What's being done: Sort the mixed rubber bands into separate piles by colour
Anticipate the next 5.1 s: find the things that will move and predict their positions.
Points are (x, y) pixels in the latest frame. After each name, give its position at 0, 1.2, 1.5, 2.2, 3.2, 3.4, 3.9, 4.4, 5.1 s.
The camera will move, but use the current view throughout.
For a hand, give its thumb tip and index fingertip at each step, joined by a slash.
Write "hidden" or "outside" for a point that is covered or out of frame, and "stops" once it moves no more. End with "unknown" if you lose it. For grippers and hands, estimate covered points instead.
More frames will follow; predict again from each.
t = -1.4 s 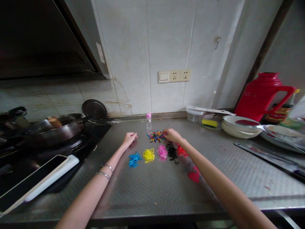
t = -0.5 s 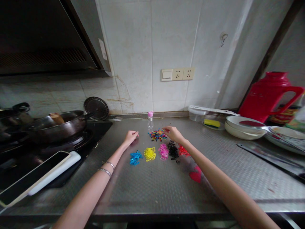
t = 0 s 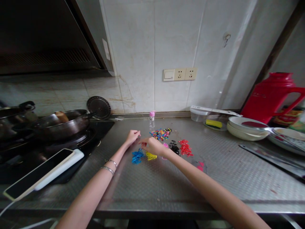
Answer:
left hand: (140, 132)/(140, 136) (140, 132)/(140, 137) (144, 133)/(144, 135) (153, 138)/(155, 137) (156, 138)/(157, 138) (155, 137)/(157, 138) (151, 142)/(152, 142) (148, 140)/(148, 141) (144, 136)/(143, 139)
right hand: (144, 146)/(138, 144) (184, 131)/(182, 130) (187, 133)/(184, 132) (188, 133)/(185, 132) (186, 134)/(183, 133) (186, 135)/(183, 134) (185, 135)/(182, 134) (180, 136)/(177, 135) (168, 137)/(164, 136)

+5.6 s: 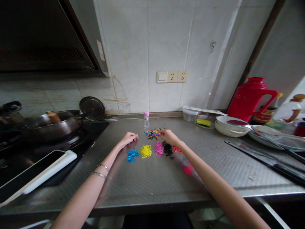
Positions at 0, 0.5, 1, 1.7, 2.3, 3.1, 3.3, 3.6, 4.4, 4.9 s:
blue rubber band: (160, 134) (133, 152) hidden hidden hidden hidden hidden hidden hidden hidden
black rubber band: hidden hidden hidden (147, 138) (148, 137) (164, 140) hidden hidden hidden hidden
left hand: (138, 135)/(137, 139) (138, 136)/(137, 140) (138, 138)/(138, 139) (146, 139)/(147, 139) (148, 139)/(148, 140) (165, 140)/(165, 142) (154, 136)/(154, 138) (141, 132)/(141, 135) stops
right hand: (161, 136)/(158, 134) (136, 154)/(130, 152) (171, 132)/(168, 130) (182, 132)/(178, 130) (181, 133)/(178, 131) (181, 133)/(178, 131) (181, 133)/(178, 131) (181, 133)/(178, 131) (169, 134)/(164, 133) (161, 137)/(158, 132)

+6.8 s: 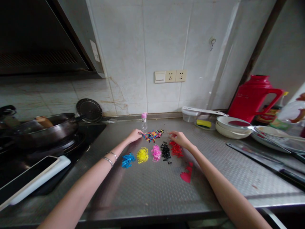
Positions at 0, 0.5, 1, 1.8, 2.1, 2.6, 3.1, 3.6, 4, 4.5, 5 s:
blue rubber band: (143, 134) (142, 134) (137, 139) hidden hidden hidden hidden hidden hidden hidden hidden
left hand: (142, 136)/(144, 135) (142, 134)/(143, 135) (137, 140)/(137, 140) (131, 143)/(131, 145) (135, 133)/(134, 137) stops
right hand: (173, 137)/(169, 135) (173, 138)/(169, 135) (173, 137)/(170, 135) (174, 138)/(171, 136) (175, 137)/(172, 136) (175, 137)/(172, 136) (167, 139)/(164, 137) (161, 138)/(157, 137) (161, 137)/(157, 136) (160, 136)/(156, 136) (164, 135)/(160, 135)

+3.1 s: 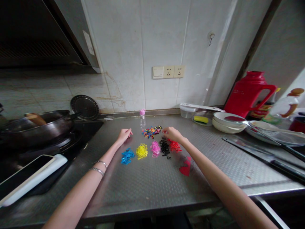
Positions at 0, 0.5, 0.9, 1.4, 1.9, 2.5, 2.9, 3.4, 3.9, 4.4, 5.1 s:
pink rubber band: hidden hidden hidden hidden hidden hidden hidden (148, 137) (148, 137) (156, 135) hidden
left hand: (131, 129)/(132, 135) (131, 130)/(132, 135) (131, 130)/(132, 135) (131, 130)/(132, 135) (131, 130)/(132, 135) (131, 130)/(132, 135) (133, 132)/(133, 136) (149, 138)/(147, 139) (148, 138)/(148, 139) (156, 135)/(157, 137) (138, 125)/(138, 129)
right hand: (166, 135)/(162, 133) (160, 134)/(155, 133) (160, 133)/(155, 132) (158, 132)/(155, 132) (163, 131)/(158, 131) (167, 136)/(162, 136) (176, 134)/(172, 133) stops

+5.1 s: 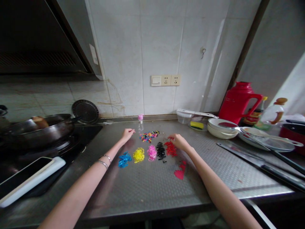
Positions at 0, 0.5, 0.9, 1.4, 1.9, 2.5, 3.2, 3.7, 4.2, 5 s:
left hand: (136, 130)/(136, 133) (131, 132)/(132, 135) (132, 133)/(133, 136) (132, 133)/(133, 136) (132, 133)/(133, 136) (132, 133)/(133, 136) (132, 133)/(133, 136) (133, 133)/(134, 136) (144, 141)/(144, 141) (146, 141)/(147, 143)
right hand: (172, 139)/(168, 138) (172, 138)/(168, 137) (164, 134)/(160, 133) (158, 136)/(155, 132) (159, 135)/(156, 133) (159, 135)/(157, 132) (163, 140)/(158, 138) (166, 139)/(164, 138) (170, 137)/(168, 136) (170, 139)/(167, 137)

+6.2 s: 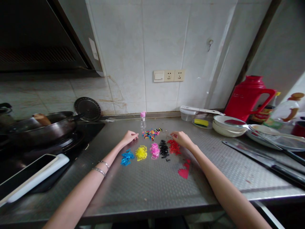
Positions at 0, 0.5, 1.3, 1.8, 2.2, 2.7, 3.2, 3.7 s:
yellow rubber band: hidden hidden (160, 129) (159, 130) (147, 138) hidden hidden hidden
left hand: (138, 134)/(137, 139) (137, 133)/(136, 138) (137, 133)/(136, 138) (137, 133)/(136, 138) (137, 133)/(136, 138) (137, 133)/(136, 138) (136, 131)/(136, 136) (155, 131)/(155, 131)
right hand: (174, 137)/(171, 136) (168, 132)/(165, 131) (161, 130)/(160, 130) (161, 131)/(160, 129) (151, 141)/(146, 139) (159, 137)/(154, 136) (179, 137)/(176, 136) (179, 137)/(175, 136)

